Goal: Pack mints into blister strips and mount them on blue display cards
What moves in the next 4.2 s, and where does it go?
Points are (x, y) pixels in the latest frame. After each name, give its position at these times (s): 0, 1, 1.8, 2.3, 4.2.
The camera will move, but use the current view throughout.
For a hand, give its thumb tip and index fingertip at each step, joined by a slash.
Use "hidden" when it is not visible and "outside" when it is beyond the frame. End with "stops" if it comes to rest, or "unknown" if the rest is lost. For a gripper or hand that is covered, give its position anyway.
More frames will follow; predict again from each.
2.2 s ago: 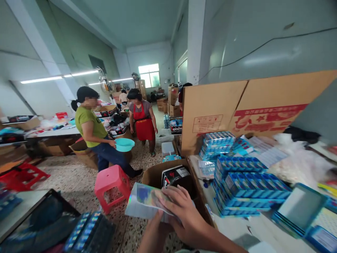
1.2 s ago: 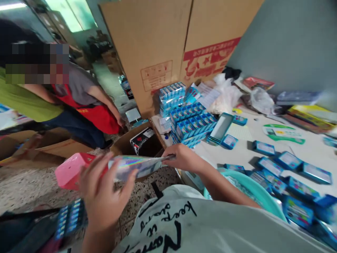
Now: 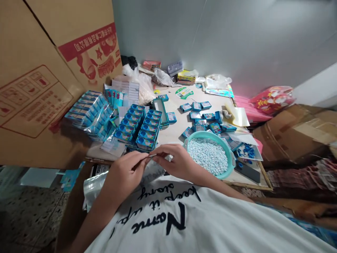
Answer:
holographic sticker sheet: (124, 177) (139, 160) (153, 160) (152, 161) (171, 140)
left hand: (147, 160)/(152, 157) (168, 164)/(169, 146) (167, 152)/(172, 138) (172, 157)/(174, 141) (97, 131)/(88, 129)
right hand: (155, 157)/(148, 157) (169, 138)/(167, 138) (176, 140)/(172, 140) (177, 139)/(172, 140) (161, 119)/(161, 118)

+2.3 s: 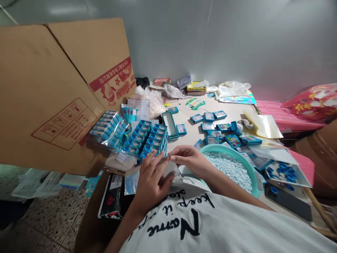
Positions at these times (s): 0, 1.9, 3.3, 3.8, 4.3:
holographic sticker sheet: (150, 177) (172, 156) (163, 146) (174, 147) (197, 144)
small silver sticker strip: hidden (111, 150) (125, 148) (127, 148) (127, 148)
left hand: (170, 174)/(170, 159) (106, 148)/(102, 145) (125, 147)/(127, 146) (126, 158)/(125, 157) unknown
right hand: (170, 157)/(169, 157) (161, 135)/(162, 134) (131, 150)/(132, 149) (184, 133)/(185, 134) (204, 141)/(200, 141)

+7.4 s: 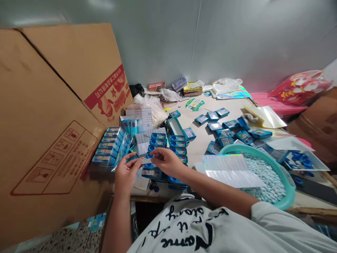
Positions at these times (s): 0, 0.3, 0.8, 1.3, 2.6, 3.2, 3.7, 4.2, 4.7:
holographic sticker sheet: (231, 171) (231, 171) (231, 171) (231, 171) (294, 177) (245, 174) (231, 183) (232, 183) (229, 180)
small silver sticker strip: (145, 161) (147, 157) (188, 167) (231, 167) hidden hidden hidden hidden hidden
left hand: (141, 158)/(135, 154) (140, 155)/(137, 151) (185, 166)/(175, 158) (231, 167)/(222, 164) (247, 171)/(243, 174) (228, 172)/(218, 172) (252, 165)/(254, 151) (250, 171)/(256, 156) (248, 162)/(246, 156)
right hand: (152, 159)/(149, 157) (154, 154)/(151, 153) (196, 166)/(194, 168) (236, 168)/(235, 166) (333, 145)/(293, 145) (295, 147)/(263, 135) (265, 159)/(253, 161) (272, 158)/(258, 162) (272, 162)/(257, 163)

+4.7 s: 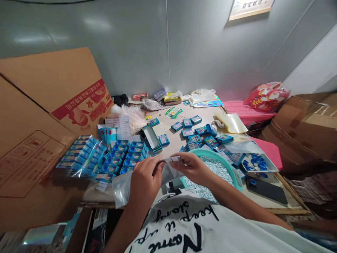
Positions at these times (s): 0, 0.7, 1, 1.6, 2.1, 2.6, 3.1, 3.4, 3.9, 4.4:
holographic sticker sheet: (145, 180) (144, 185) (145, 186) (141, 192) (146, 188) (170, 155) (193, 186) (176, 178) stops
small silver sticker strip: hidden hidden hidden hidden hidden (171, 179) (95, 171) (97, 166) (94, 164) (93, 164)
left hand: (162, 164)/(164, 159) (164, 172)/(162, 162) (161, 173)/(164, 174) (161, 175)/(165, 166) (165, 179)/(169, 171) (164, 185)/(167, 189) (100, 168)/(95, 163) (95, 166)/(97, 161) (90, 161)/(94, 161) (91, 162)/(97, 162)
right hand: (171, 163)/(168, 165) (169, 166)/(170, 169) (169, 171)/(168, 173) (169, 170)/(164, 171) (171, 167)/(167, 167) (193, 148)/(193, 147) (203, 167)/(205, 158) (129, 164)/(132, 152) (104, 162)/(106, 166) (98, 162)/(99, 162)

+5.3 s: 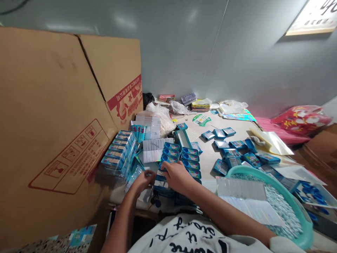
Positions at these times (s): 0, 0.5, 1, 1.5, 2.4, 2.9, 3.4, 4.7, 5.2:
holographic sticker sheet: (246, 200) (246, 200) (255, 214) (309, 234) (316, 224) (299, 212) (268, 217) (257, 200) (257, 200)
small silver sticker strip: (160, 178) (162, 171) stops
small silver sticker strip: hidden hidden hidden hidden hidden hidden (204, 185) (160, 162) (189, 143)
left hand: (158, 173)/(155, 175) (151, 178)/(150, 183) unknown
right hand: (165, 172)/(163, 170) (219, 158)/(215, 153) (266, 199)/(248, 188) outside outside/(336, 208) outside (297, 201)/(292, 189) (166, 166)/(161, 162) (191, 157)/(184, 145)

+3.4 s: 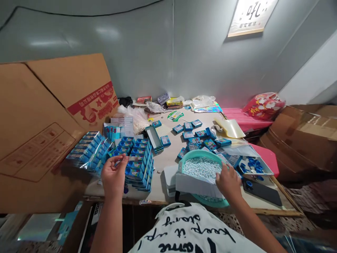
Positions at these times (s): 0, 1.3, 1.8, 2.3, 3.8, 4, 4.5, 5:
holographic sticker sheet: (199, 186) (196, 175) (196, 175) (195, 178) (187, 162) (190, 164) (187, 164) (185, 163)
small silver sticker strip: (121, 160) (115, 154) (130, 135) hidden hidden hidden hidden hidden
left hand: (128, 156)/(123, 158) (113, 151)/(115, 154) unknown
right hand: (216, 170)/(218, 162) (119, 156)/(116, 153) (132, 145)/(127, 137) (201, 169)/(195, 155) (198, 158)/(193, 157) (199, 161)/(194, 158) (196, 160)/(191, 160) (195, 159)/(191, 159)

